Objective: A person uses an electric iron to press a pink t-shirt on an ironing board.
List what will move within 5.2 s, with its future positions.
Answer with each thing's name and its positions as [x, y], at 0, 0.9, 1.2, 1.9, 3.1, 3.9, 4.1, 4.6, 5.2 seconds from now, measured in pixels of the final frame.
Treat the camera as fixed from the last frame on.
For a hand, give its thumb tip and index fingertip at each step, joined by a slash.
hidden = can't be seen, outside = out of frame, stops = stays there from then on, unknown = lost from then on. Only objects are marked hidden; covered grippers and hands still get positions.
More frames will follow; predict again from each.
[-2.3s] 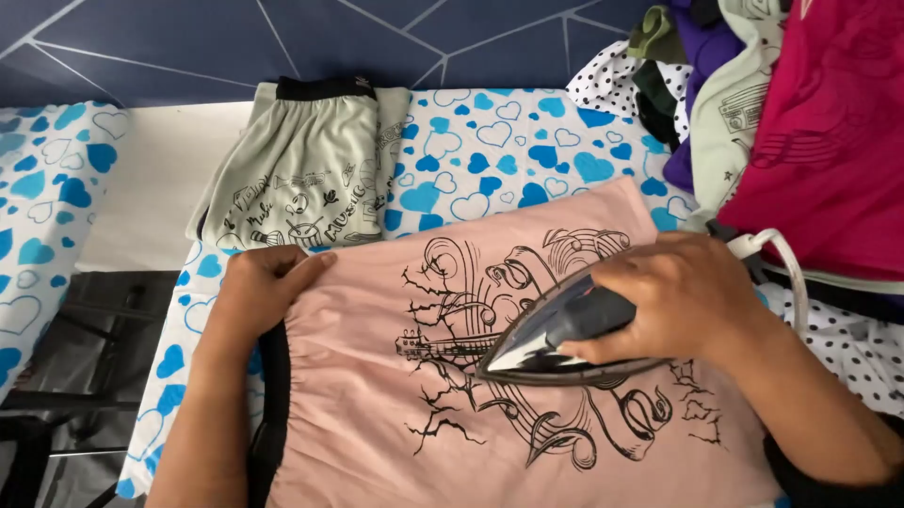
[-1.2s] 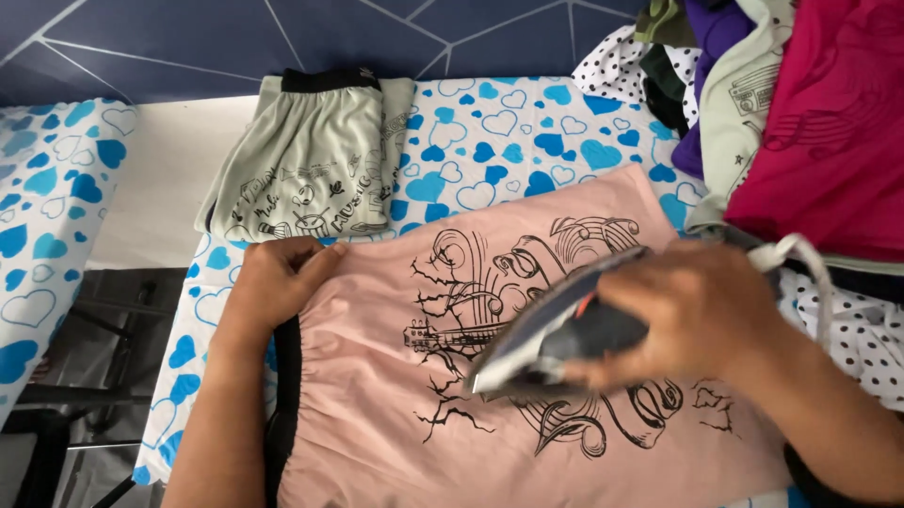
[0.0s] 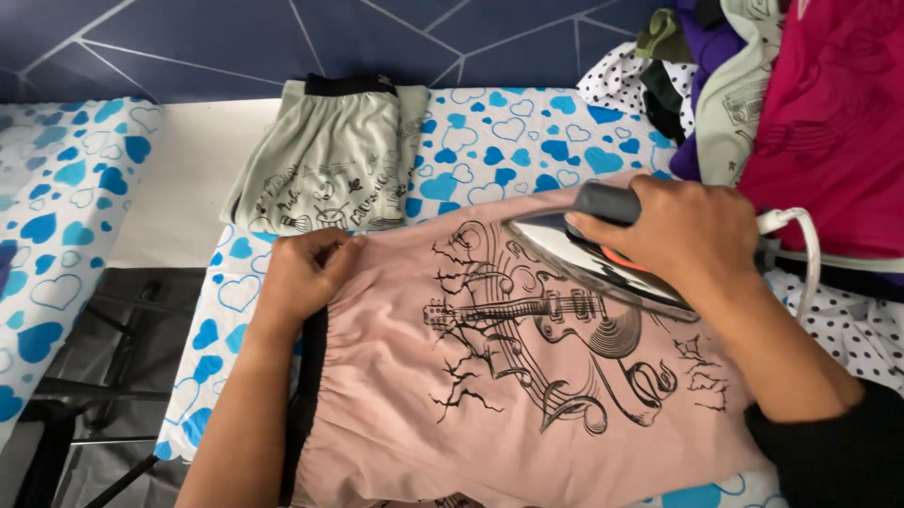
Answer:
grey and chrome electric iron: [621, 260] [647, 248] [646, 254] [648, 228] [649, 244] [612, 290] [616, 272] [596, 306] [587, 285]
right hand: [574, 223]/[644, 214] [603, 189]/[686, 206] [606, 198]/[685, 231] [603, 167]/[668, 184] [619, 190]/[685, 202] [556, 277]/[606, 248] [562, 245]/[617, 225] [568, 310]/[600, 257] [551, 274]/[595, 231]

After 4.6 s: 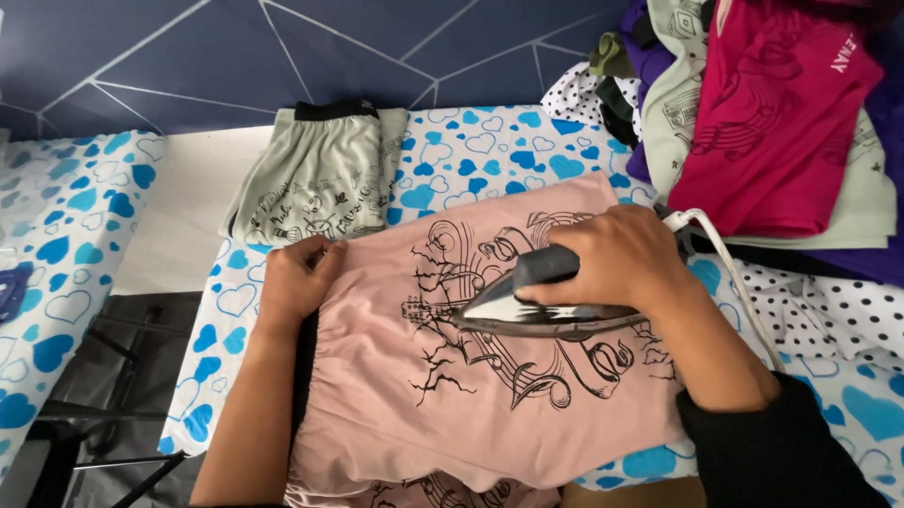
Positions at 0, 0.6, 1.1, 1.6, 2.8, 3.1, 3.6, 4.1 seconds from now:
grey and chrome electric iron: [558, 296] [549, 278] [546, 284] [524, 261] [439, 274] [431, 273] [426, 277] [440, 266]
right hand: [532, 300]/[561, 252] [516, 268]/[555, 229] [516, 281]/[551, 236] [485, 248]/[528, 219] [390, 263]/[439, 230] [382, 263]/[429, 228] [377, 270]/[423, 231] [390, 256]/[441, 227]

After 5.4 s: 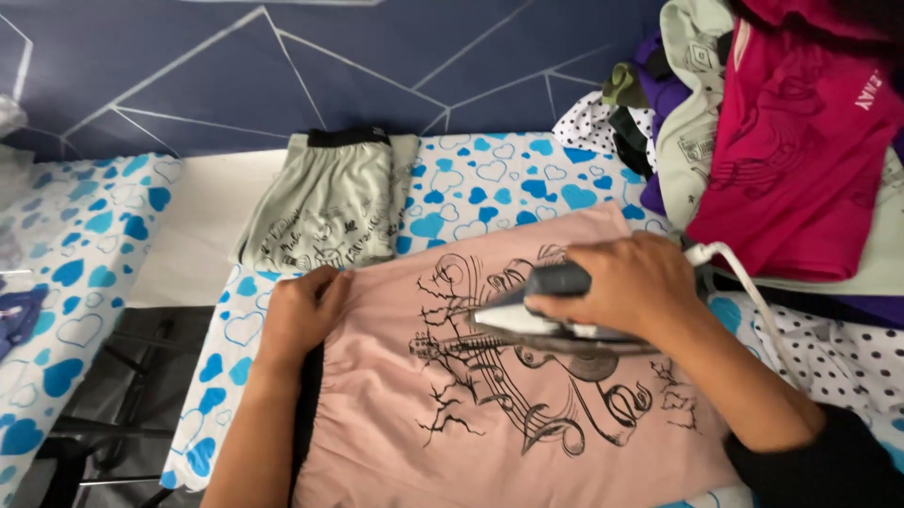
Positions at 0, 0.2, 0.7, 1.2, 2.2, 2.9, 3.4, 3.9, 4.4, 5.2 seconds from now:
grey and chrome electric iron: [572, 313] [574, 321] [578, 332] [587, 363] [596, 380] [587, 363] [553, 372] [522, 365] [481, 375] [456, 365]
left hand: [351, 279]/[346, 282] [349, 280]/[343, 285] [352, 278]/[346, 284] [358, 277]/[351, 281] [327, 401]/[338, 387] [320, 394]/[340, 369] [309, 396]/[323, 360] [316, 391]/[337, 350] stops
right hand: [536, 306]/[576, 277] [543, 317]/[579, 277] [547, 330]/[586, 289] [552, 365]/[590, 313] [558, 379]/[597, 331] [541, 353]/[593, 326] [504, 367]/[552, 334] [469, 358]/[527, 329] [434, 373]/[483, 337] [405, 360]/[455, 327]

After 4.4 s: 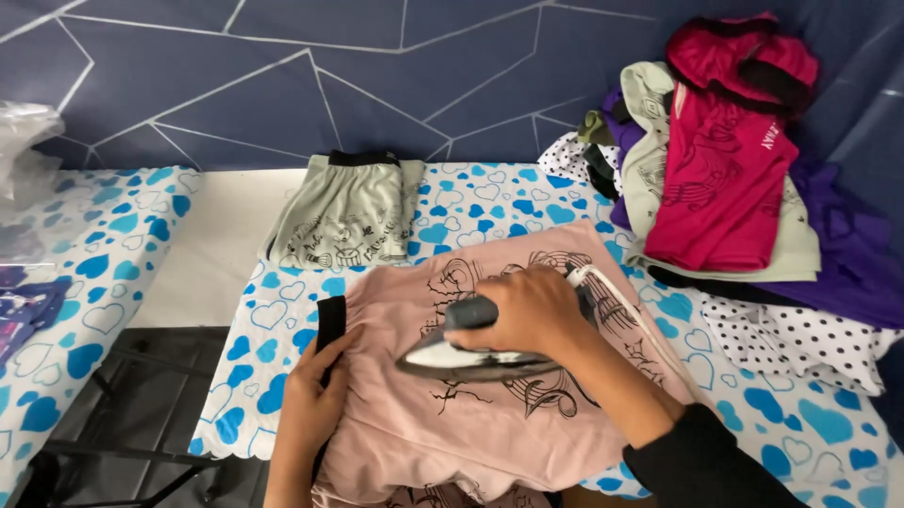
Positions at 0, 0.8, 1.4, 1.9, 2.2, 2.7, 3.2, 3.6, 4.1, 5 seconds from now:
grey and chrome electric iron: [489, 343] [466, 338] [488, 328] [517, 304] [556, 278] [541, 283] [507, 293] [488, 291] [477, 283] [544, 271]
left hand: [339, 364]/[357, 328] [341, 364]/[357, 325] [344, 369]/[353, 323] [344, 371]/[350, 324] [345, 371]/[349, 322] [387, 278]/[370, 272] [374, 272]/[372, 267] [376, 271]/[371, 267] [378, 274]/[375, 268] [365, 282]/[367, 279]
right hand: [451, 339]/[489, 314] [424, 331]/[464, 308] [448, 317]/[487, 297] [483, 295]/[519, 269] [523, 261]/[566, 256] [507, 274]/[541, 249] [470, 287]/[503, 255] [451, 283]/[488, 255] [441, 271]/[483, 246] [513, 249]/[555, 236]

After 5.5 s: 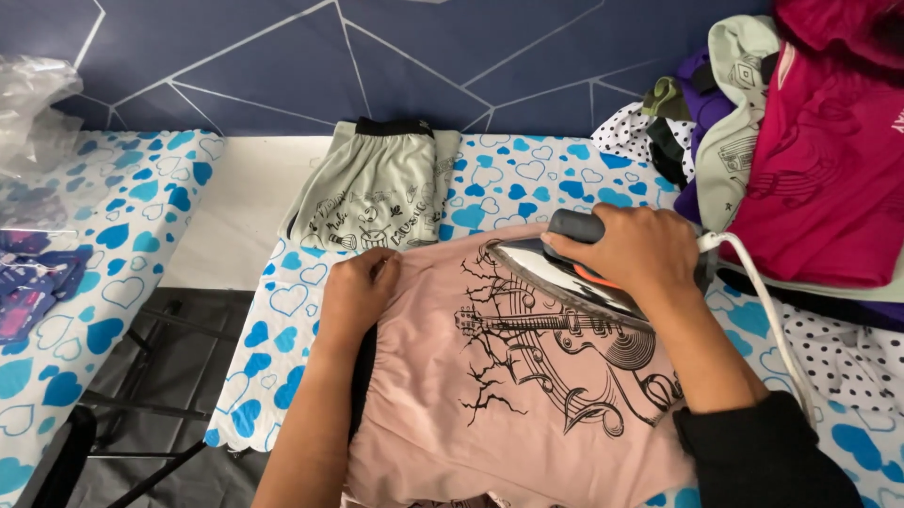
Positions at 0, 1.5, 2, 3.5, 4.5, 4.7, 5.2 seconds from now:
grey and chrome electric iron: [583, 268] [575, 282] [548, 274] [563, 299] [565, 344] [553, 314] [542, 311]
right hand: [548, 245]/[600, 227] [544, 270]/[586, 252] [515, 254]/[559, 238] [525, 290]/[564, 256] [540, 346]/[567, 297] [518, 303]/[559, 268] [504, 298]/[546, 267]

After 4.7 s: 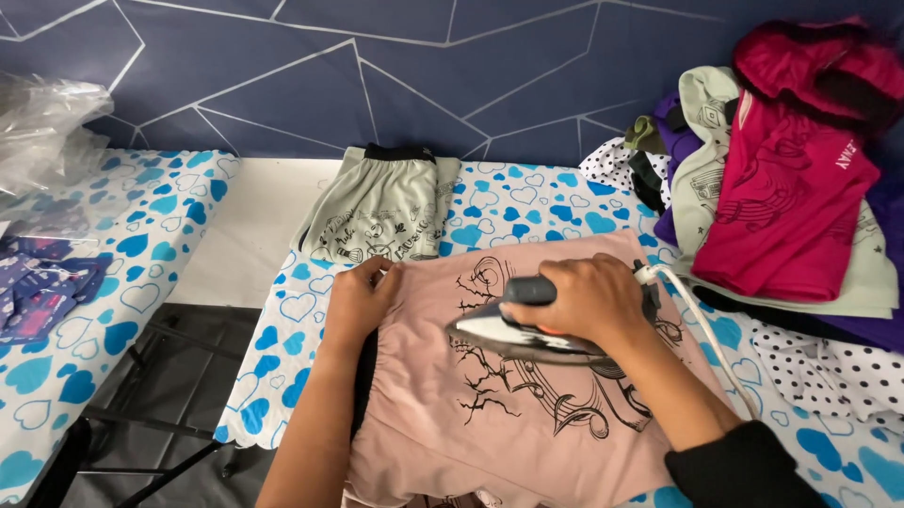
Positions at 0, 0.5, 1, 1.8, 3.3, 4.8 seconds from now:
grey and chrome electric iron: [542, 325] [532, 321] [526, 329] [524, 310] [495, 302] [504, 308]
right hand: [511, 313]/[548, 282] [498, 308]/[536, 281] [492, 317]/[527, 286] [485, 295]/[529, 267] [456, 294]/[495, 267] [466, 307]/[501, 274]

